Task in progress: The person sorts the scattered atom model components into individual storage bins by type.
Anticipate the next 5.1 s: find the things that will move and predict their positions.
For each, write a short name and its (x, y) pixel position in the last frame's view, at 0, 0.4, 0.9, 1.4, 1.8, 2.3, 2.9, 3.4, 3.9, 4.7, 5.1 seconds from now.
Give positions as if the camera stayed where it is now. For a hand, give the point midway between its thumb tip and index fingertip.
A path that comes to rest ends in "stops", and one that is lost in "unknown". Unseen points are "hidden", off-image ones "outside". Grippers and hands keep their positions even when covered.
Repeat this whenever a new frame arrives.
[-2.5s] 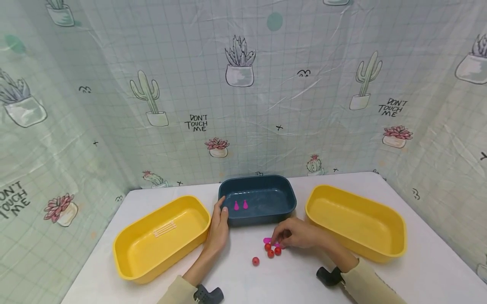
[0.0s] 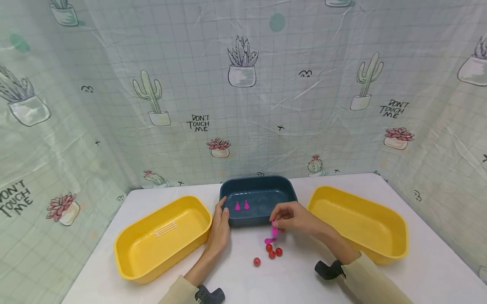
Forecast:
pink teardrop model piece: (275, 231) (267, 216) (259, 201) (255, 200) (257, 206) stops
right hand: (270, 224) (264, 210) (256, 196) (253, 196) (253, 202) (253, 201) (253, 201) (252, 200) (257, 193) (266, 216) (268, 232)

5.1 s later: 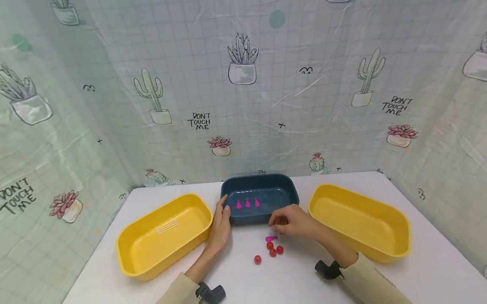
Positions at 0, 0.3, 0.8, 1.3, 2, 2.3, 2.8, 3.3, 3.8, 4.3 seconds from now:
pink teardrop model piece: (270, 238) (270, 238) (270, 237) (270, 237) (272, 237) (274, 236) (275, 233) (277, 228) (276, 219) (275, 204)
right hand: (269, 230) (270, 237) (272, 240) (271, 240) (274, 238) (274, 235) (275, 231) (275, 225) (275, 214) (270, 199)

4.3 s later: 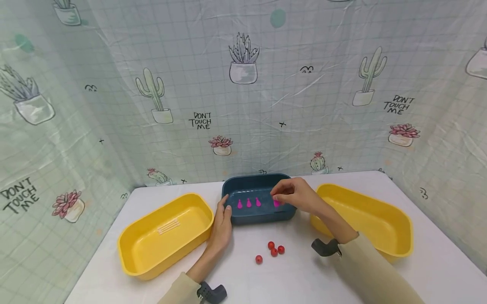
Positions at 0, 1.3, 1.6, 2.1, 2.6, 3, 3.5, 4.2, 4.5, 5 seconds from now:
pink teardrop model piece: (276, 203) (266, 192) (266, 195) (267, 201) stops
right hand: (271, 197) (262, 187) (263, 190) (264, 197) (265, 199) (264, 198) (264, 191) (284, 194) (311, 197) (369, 192)

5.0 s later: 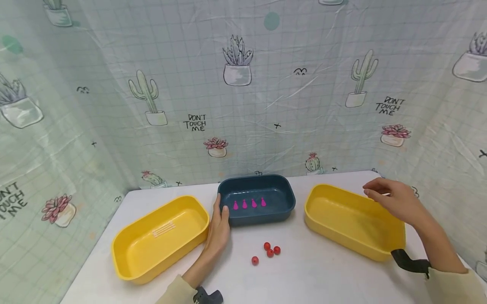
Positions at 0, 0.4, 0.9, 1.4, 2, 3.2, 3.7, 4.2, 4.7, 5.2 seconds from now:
red atom ball: (255, 260) (255, 260) (255, 260) (255, 260) (255, 260) (255, 260) (255, 256) (256, 249) (268, 236) (289, 222)
left hand: (220, 199) (220, 205) (220, 215) (227, 228) (247, 238) (256, 260) (255, 257) (255, 249) (268, 235) (289, 222)
right hand: (363, 192) (384, 198) (380, 205) (373, 204) (366, 198) stops

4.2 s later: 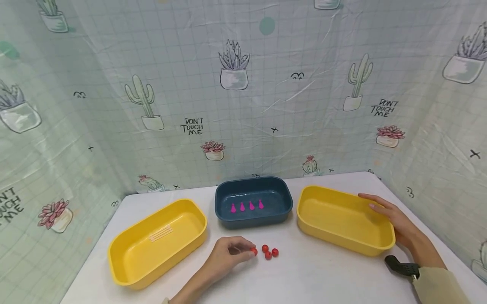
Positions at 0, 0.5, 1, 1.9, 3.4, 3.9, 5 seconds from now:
red atom ball: (254, 252) (266, 239) (287, 225) (316, 207) (333, 201) (349, 207) (367, 222)
left hand: (253, 252) (266, 238) (286, 224) (315, 207) (331, 204) (342, 210) (350, 224)

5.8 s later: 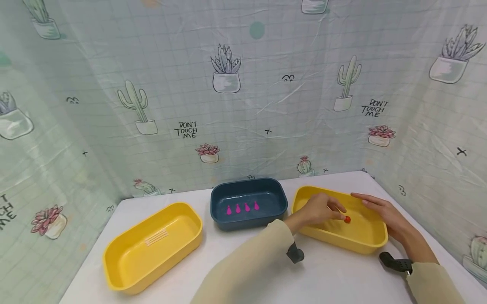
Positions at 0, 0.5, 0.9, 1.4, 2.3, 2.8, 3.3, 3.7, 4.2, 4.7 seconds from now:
left hand: (344, 216) (332, 213) (312, 214) (277, 229) (255, 244) (257, 248) (260, 251) (259, 250) (258, 249) (257, 244)

